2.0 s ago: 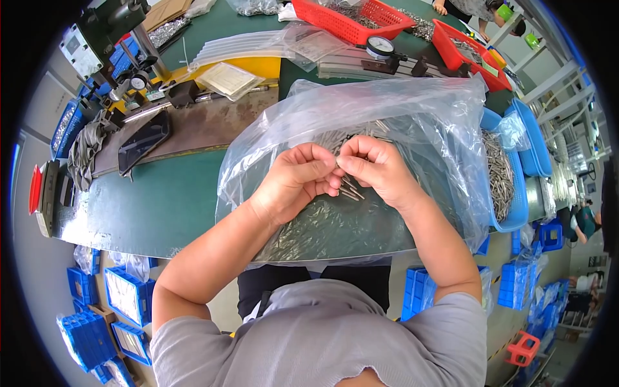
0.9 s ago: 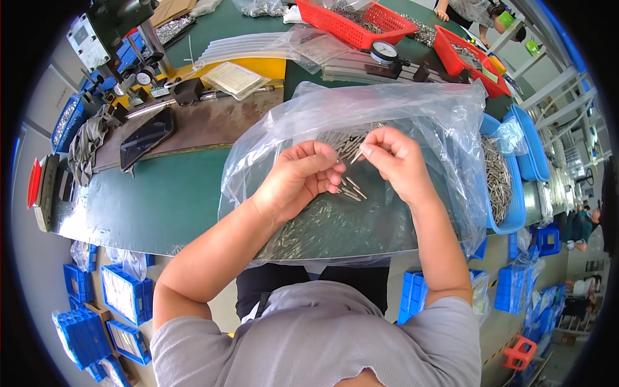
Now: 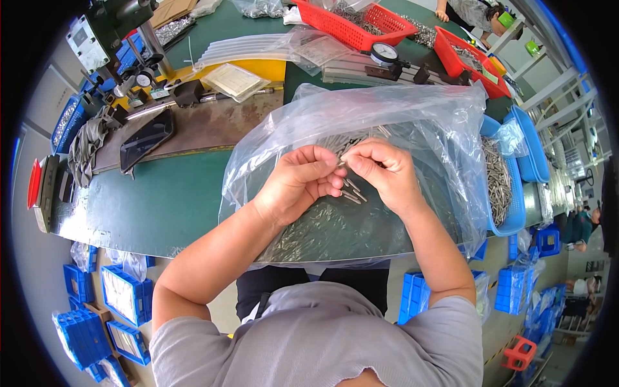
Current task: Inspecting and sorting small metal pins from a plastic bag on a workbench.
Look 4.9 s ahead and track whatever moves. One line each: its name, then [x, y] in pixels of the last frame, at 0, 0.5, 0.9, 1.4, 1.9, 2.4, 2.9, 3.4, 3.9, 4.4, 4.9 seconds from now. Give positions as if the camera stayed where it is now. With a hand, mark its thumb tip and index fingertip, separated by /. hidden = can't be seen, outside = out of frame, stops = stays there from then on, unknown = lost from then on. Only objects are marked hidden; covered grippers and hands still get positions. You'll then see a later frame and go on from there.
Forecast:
tiny metal ring gauge: [339, 164] hidden hidden hidden [315, 142] [326, 152] [333, 159] [330, 157] [330, 154] [329, 154] [335, 162]
small metal pin: [343, 163] [338, 162] [437, 140] hidden hidden hidden hidden hidden hidden hidden hidden
small metal pin: hidden hidden hidden hidden hidden hidden [342, 154] [335, 155] [366, 142] hidden hidden
left hand: [330, 158]/[334, 160] [329, 160]/[333, 160] [324, 157]/[327, 159] [325, 156]/[328, 156] [305, 140]/[307, 141] [317, 147]/[319, 148] [325, 155]/[328, 155] [321, 152]/[326, 155] [321, 150]/[326, 153] [320, 149]/[324, 152] [326, 156]/[329, 157]
right hand: [351, 160]/[350, 160] [345, 163]/[344, 164] [451, 143]/[455, 140] [507, 147]/[505, 141] [343, 188]/[343, 177] [353, 167]/[354, 164] [356, 154]/[354, 151] [346, 153]/[340, 153] [373, 126]/[364, 129] [361, 165]/[362, 160] [355, 161]/[357, 160]

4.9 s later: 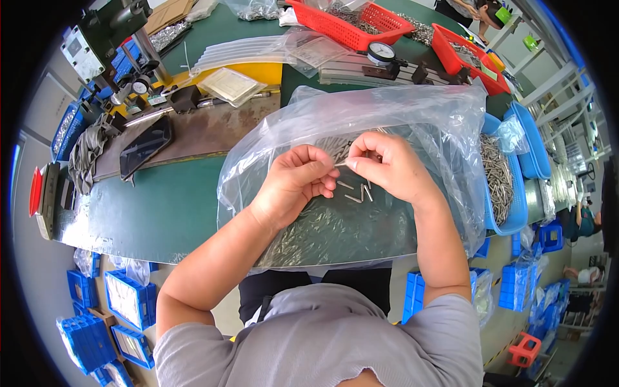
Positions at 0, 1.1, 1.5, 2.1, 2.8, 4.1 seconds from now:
tiny metal ring gauge: [333, 165] [322, 155] [329, 160] stops
small metal pin: [345, 185] [343, 162] [343, 154] [334, 161] hidden hidden
small metal pin: [368, 184] [368, 184] [368, 184] [368, 184] [368, 181] [365, 140]
left hand: [324, 159]/[327, 161] [313, 150]/[316, 150] [320, 156]/[323, 157] [322, 158]/[326, 161] [319, 154]/[320, 155] [319, 153]/[324, 155]
right hand: [353, 164]/[355, 163] [343, 178]/[348, 174] [354, 143]/[352, 147] [338, 160]/[341, 161] [365, 171]/[375, 168] [374, 130]/[368, 135]

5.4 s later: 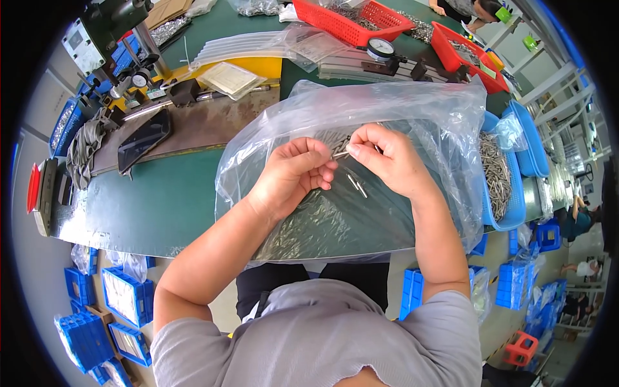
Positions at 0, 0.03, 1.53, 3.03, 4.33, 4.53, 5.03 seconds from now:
small metal pin: [353, 182] [353, 182] [352, 163] hidden hidden hidden hidden
small metal pin: [362, 190] [362, 190] [362, 190] [369, 187] [332, 153] [336, 149] [456, 133]
right hand: [352, 149]/[358, 151] [352, 150]/[358, 150] [354, 150]/[354, 155] [365, 180]/[377, 174] [339, 150]/[338, 152] [341, 149]/[340, 150] [444, 124]/[448, 121]

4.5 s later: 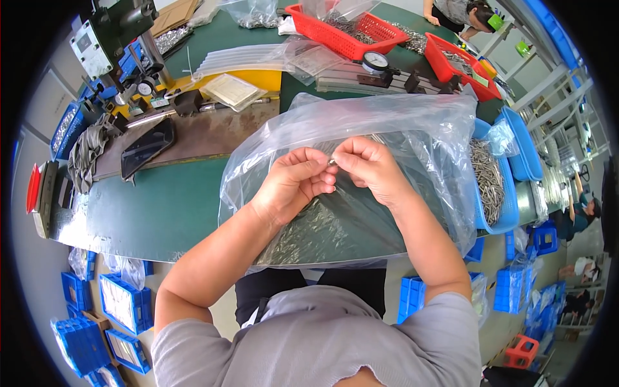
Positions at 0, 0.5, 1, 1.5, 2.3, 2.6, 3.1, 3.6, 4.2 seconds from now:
small metal pin: [333, 160] [427, 136] hidden hidden hidden hidden hidden hidden hidden
pile of small metal pins: [351, 152] [351, 152] [351, 152] [351, 152] [343, 144] [345, 145] [331, 149] [328, 155] [345, 170]
left hand: [320, 159]/[324, 160] [311, 157]/[314, 156] [315, 154]/[317, 154] [305, 134]/[309, 137] [309, 130]/[310, 134] [324, 145]/[326, 146] [306, 134]/[307, 133] [301, 134]/[302, 133] [317, 142]/[317, 146]
right hand: [337, 160]/[336, 162] [433, 134]/[437, 131] [497, 149]/[494, 144] [379, 165]/[374, 157] [357, 126]/[355, 113] [343, 120]/[337, 104] [331, 120]/[325, 110] [325, 138]/[325, 128] [342, 191]/[338, 181]

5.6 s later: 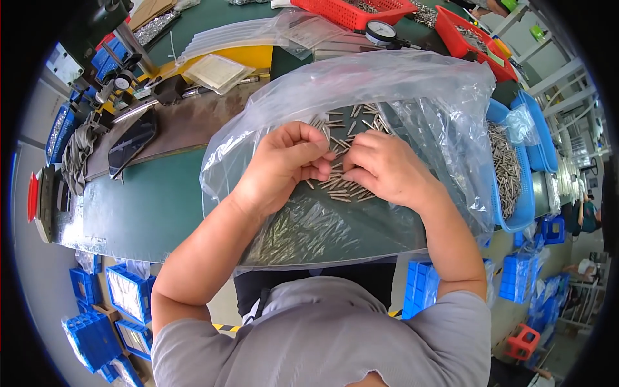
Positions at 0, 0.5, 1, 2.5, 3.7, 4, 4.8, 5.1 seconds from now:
left hand: [323, 143]/[322, 142] [326, 147]/[329, 146] [310, 129]/[315, 131] [308, 125]/[313, 129] [313, 133]/[317, 135] [314, 133]/[318, 135] [331, 148]/[334, 149] [326, 143]/[331, 144]
right hand: [355, 174]/[358, 166] [351, 155]/[355, 153] [345, 164]/[343, 155] [344, 172]/[340, 167] [347, 164]/[346, 163] [350, 153]/[353, 150] [338, 150]/[345, 147] [342, 145]/[345, 145]

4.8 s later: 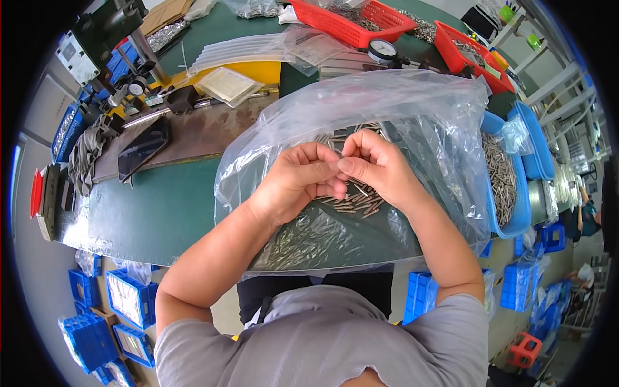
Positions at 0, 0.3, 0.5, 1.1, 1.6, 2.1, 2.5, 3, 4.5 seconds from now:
tiny metal ring gauge: [339, 165] [336, 163] [332, 154] [328, 150] [334, 160] [336, 163] [335, 155] [329, 151] [337, 157]
small metal pin: [341, 164] [339, 161] [366, 142] hidden hidden hidden hidden hidden hidden
left hand: [335, 161]/[338, 162] [330, 157]/[334, 158] [324, 149]/[327, 151] [318, 145]/[323, 148] [327, 153]/[331, 154] [330, 157]/[333, 158] [326, 150]/[330, 153] [319, 146]/[324, 148] [327, 152]/[332, 153]
right hand: [341, 162]/[347, 160] [344, 158]/[347, 158] [374, 132]/[369, 134] [351, 177]/[351, 170] [357, 154]/[361, 152] [342, 163]/[346, 162] [360, 145]/[360, 147] [357, 181]/[362, 174] [346, 159]/[344, 156]

